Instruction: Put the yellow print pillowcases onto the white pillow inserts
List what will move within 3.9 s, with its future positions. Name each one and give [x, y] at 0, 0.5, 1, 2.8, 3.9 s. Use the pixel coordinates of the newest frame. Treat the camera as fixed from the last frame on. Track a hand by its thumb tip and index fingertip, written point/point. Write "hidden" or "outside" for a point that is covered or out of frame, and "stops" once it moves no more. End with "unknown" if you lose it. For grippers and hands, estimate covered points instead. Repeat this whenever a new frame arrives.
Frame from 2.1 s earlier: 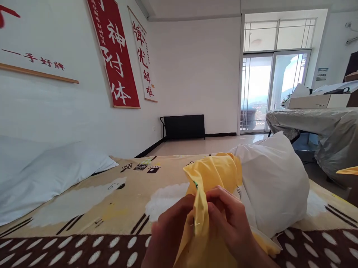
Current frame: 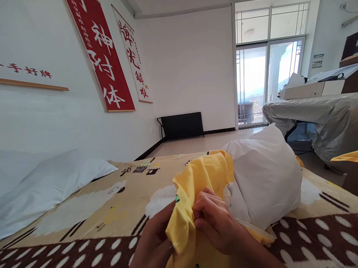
yellow rabbit-and-carrot print pillowcase: [201, 197] [172, 211] [183, 209] [202, 196] [198, 202]
white pillow insert: [263, 177] [262, 177] [262, 175] [262, 181] [273, 181]
right hand: [193, 219]/[200, 226] [182, 232]/[190, 218] [208, 208]/[210, 215] [189, 224]/[188, 236] [195, 217]/[196, 228]

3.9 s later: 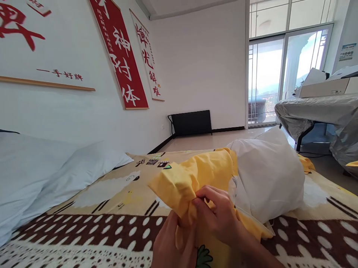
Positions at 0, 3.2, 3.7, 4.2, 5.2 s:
yellow rabbit-and-carrot print pillowcase: [199, 190] [163, 213] [168, 196] [173, 175] [183, 173]
white pillow insert: [266, 177] [286, 250] [279, 235] [261, 215] [256, 203]
right hand: [194, 200]/[195, 209] [252, 187]/[238, 173] [264, 165]/[259, 159] [270, 158]/[261, 153] [249, 183]/[239, 167]

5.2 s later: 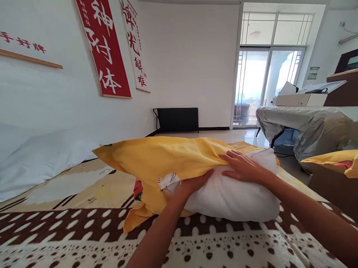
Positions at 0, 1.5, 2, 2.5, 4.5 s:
yellow rabbit-and-carrot print pillowcase: [165, 164] [221, 183] [210, 162] [201, 176] [204, 182]
white pillow insert: [229, 190] [250, 219] [213, 198] [223, 202] [248, 204]
left hand: [209, 171]/[209, 159] [189, 191]/[197, 200] unknown
right hand: [225, 172]/[218, 159] [251, 161]/[257, 156] [235, 170]/[237, 174] unknown

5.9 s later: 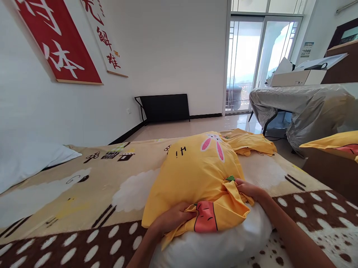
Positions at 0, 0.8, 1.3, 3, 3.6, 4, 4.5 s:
yellow rabbit-and-carrot print pillowcase: [196, 182] [197, 182] [200, 182] [199, 166] [201, 171] stops
white pillow insert: [221, 244] [221, 244] [221, 244] [207, 218] [219, 229] [220, 226] [221, 206]
left hand: [198, 213]/[196, 220] [197, 210]/[199, 198] [158, 219]/[160, 223] unknown
right hand: [229, 193]/[228, 191] [232, 193]/[226, 192] [256, 184]/[253, 182] [227, 174]/[224, 173] [250, 168]/[248, 167] outside [224, 219]/[207, 206]

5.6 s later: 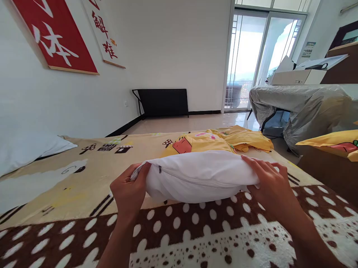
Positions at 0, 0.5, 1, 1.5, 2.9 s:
white pillow insert: [201, 177] [200, 180] [200, 186] [211, 196] [211, 214]
left hand: [148, 163]/[149, 167] [161, 177]/[161, 180] [148, 178]/[149, 180] [163, 182]/[169, 183] [216, 204]/[212, 218]
right hand: [254, 177]/[243, 159] [247, 159]/[252, 165] [257, 173]/[249, 177] [250, 168]/[239, 169] [216, 203]/[212, 193]

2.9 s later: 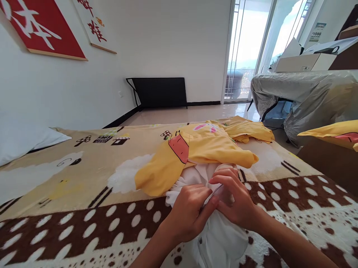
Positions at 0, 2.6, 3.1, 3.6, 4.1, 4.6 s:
white pillow insert: [210, 205] [183, 198] [186, 197] [189, 197] [187, 197] [186, 184]
right hand: [215, 196]/[212, 187] [192, 205]/[181, 201] unknown

